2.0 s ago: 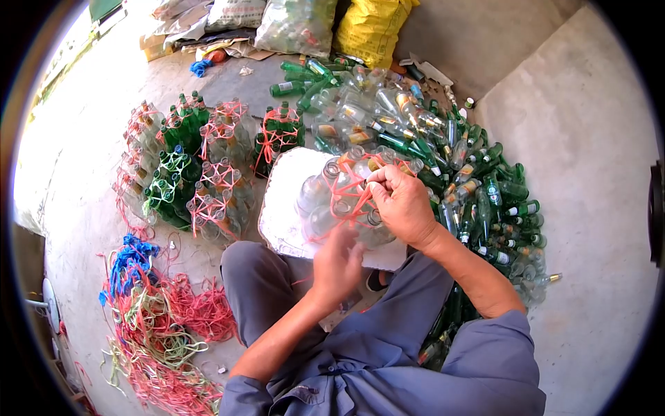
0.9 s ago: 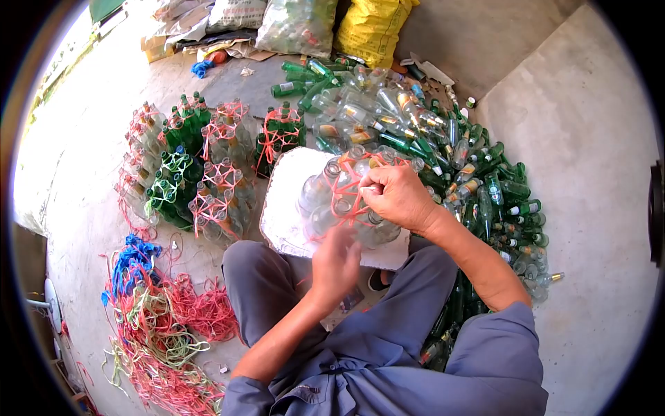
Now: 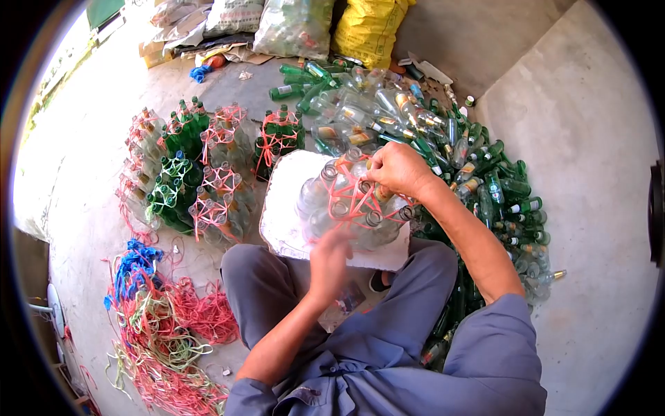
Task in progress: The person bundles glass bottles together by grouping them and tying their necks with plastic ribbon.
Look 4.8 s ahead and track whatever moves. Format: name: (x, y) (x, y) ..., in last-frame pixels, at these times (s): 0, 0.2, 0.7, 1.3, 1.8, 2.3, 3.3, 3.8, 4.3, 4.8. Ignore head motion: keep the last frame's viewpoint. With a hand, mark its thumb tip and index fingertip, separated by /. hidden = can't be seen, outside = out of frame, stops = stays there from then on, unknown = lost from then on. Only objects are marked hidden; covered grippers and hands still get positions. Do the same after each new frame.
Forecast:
bundle of clear glass bottles: (351, 203) (351, 203) (350, 204) (360, 200) (360, 200) (365, 199) (362, 201) (365, 201) (364, 196) (367, 195)
red plastic ribbon: (353, 198) (353, 200) (345, 223) (350, 236) (360, 228) (355, 230) (352, 237) (366, 233) (357, 204) (354, 192)
left hand: (343, 244)/(351, 239) (344, 250)/(352, 247) (335, 289)/(339, 289) (345, 306)/(352, 301) (352, 301)/(357, 297) (350, 221)/(373, 179) (354, 214)/(376, 189) (352, 225)/(363, 198) (353, 214)/(353, 209) (349, 207)/(348, 209)
right hand: (374, 174)/(381, 176) (375, 180)/(378, 180) (375, 171)/(376, 168) (359, 266)/(351, 252) (363, 238)/(349, 255) (355, 240)/(347, 258) (349, 254)/(342, 268) (361, 248)/(362, 263) (366, 202)/(363, 211) (379, 212)/(380, 203)

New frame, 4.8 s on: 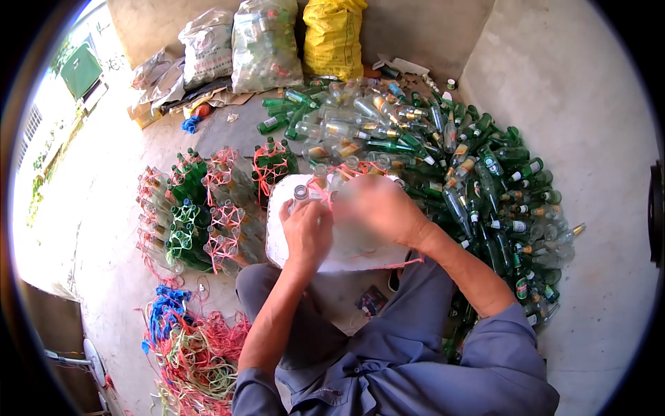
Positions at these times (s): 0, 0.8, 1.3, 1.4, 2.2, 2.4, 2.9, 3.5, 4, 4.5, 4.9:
bundle of clear glass bottles: (350, 200) (351, 199) (350, 203) (350, 204) (350, 203) (350, 202) (350, 203) (349, 205) (344, 205) (341, 206) (340, 211)
left hand: (326, 213)/(325, 215) (330, 213)/(323, 215) (330, 213)/(324, 215) (329, 212)/(323, 214) (325, 214)/(320, 213) (325, 216)/(321, 214) (325, 216)/(323, 217) (325, 214)/(317, 212) (325, 214)/(316, 206) stops
right hand: (357, 212)/(356, 204) (347, 202)/(349, 204) (341, 207)/(343, 208) (341, 207)/(344, 209) (331, 212)/(330, 196) (333, 213)/(332, 195) (333, 210)/(335, 193) (339, 221)/(338, 216) (332, 218)/(329, 214) stops

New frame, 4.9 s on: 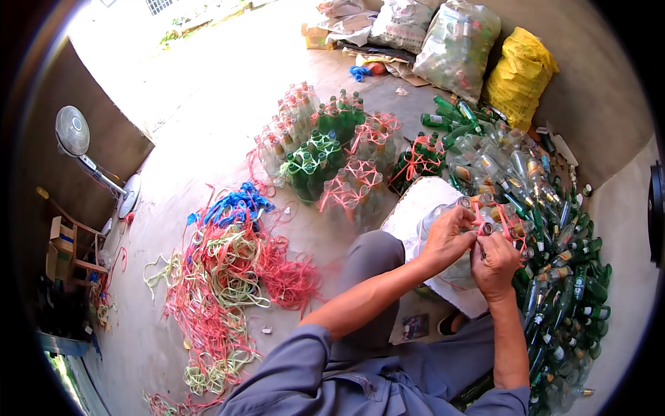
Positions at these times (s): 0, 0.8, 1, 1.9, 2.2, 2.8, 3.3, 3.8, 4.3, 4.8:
bundle of clear glass bottles: (471, 239) (468, 239) (469, 240) (495, 234) (499, 237) (496, 237) (483, 239) (460, 241) (459, 238) (455, 235)
red plastic ribbon: (478, 227) (478, 225) (478, 225) (478, 242) (485, 247) (473, 244) stops
left hand: (473, 234)/(470, 220) (475, 235)/(472, 221) (474, 236)/(472, 220) (472, 235)/(469, 225) (474, 234)/(475, 223) (471, 232)/(471, 222) (472, 237)/(474, 221) (343, 227)/(342, 222) (330, 334)/(328, 335) (308, 300)/(307, 297)
right hand: (479, 242)/(480, 240) (480, 243)/(482, 243) (479, 244)/(481, 243) (471, 265)/(475, 268) (453, 282)/(459, 281) (460, 277)/(463, 282) (458, 276)/(460, 277) (497, 256)/(503, 240) (477, 244)/(495, 225) (475, 242)/(494, 223)

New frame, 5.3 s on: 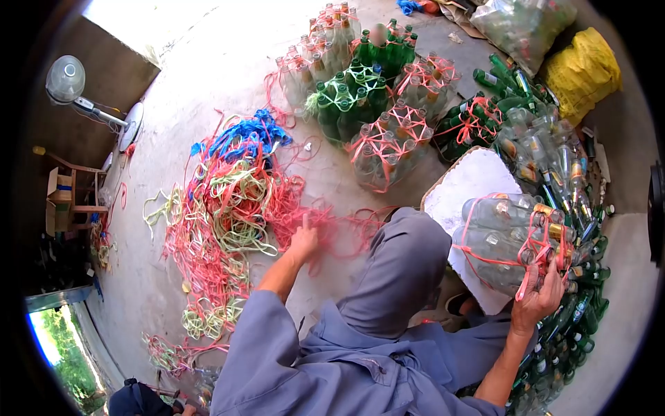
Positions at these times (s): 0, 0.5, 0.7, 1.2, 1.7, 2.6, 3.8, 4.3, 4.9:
tangled pile of colored ribbons: (234, 208) (232, 214) (232, 215) (234, 221) (234, 220) (230, 222) (223, 229) (224, 217) (229, 212)
left hand: (316, 237)/(313, 235) (323, 271)/(320, 270) (324, 289)/(320, 289) (298, 316)/(291, 316) (302, 265)/(296, 257) (296, 314)/(293, 314) (303, 285)/(300, 282) (273, 181)/(270, 170) (273, 179)/(266, 171)
right hand: (535, 265)/(554, 256) (537, 265)/(553, 257) (537, 264)/(553, 256) (537, 265)/(553, 256) (536, 264)/(553, 256) (538, 265)/(552, 256) (538, 263)/(553, 256) (539, 266)/(553, 257) (545, 276)/(557, 266)

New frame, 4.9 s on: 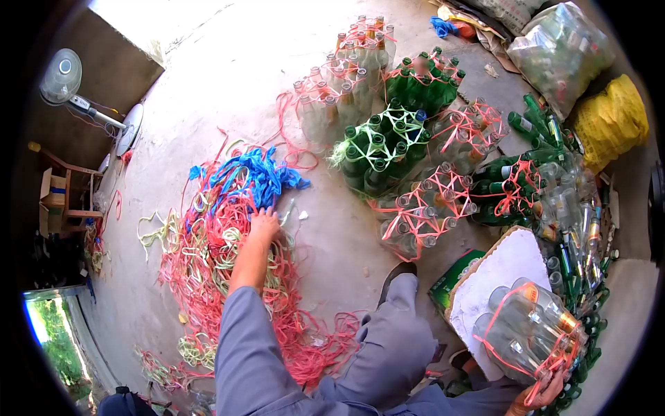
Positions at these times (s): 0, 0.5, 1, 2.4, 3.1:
bundle of clear glass bottles: (527, 331) (528, 333) (531, 342) (528, 334) (530, 349)
tangled pile of colored ribbons: (231, 255) (217, 264) (214, 272) (213, 267) (197, 315)
long red ribbon strand: (290, 135) (290, 135) (290, 135) (271, 168) (266, 247)
left hand: (282, 228)/(275, 216) (245, 274)/(236, 267) (284, 296)/(278, 285) (282, 251)/(280, 249) (350, 321)/(349, 307)

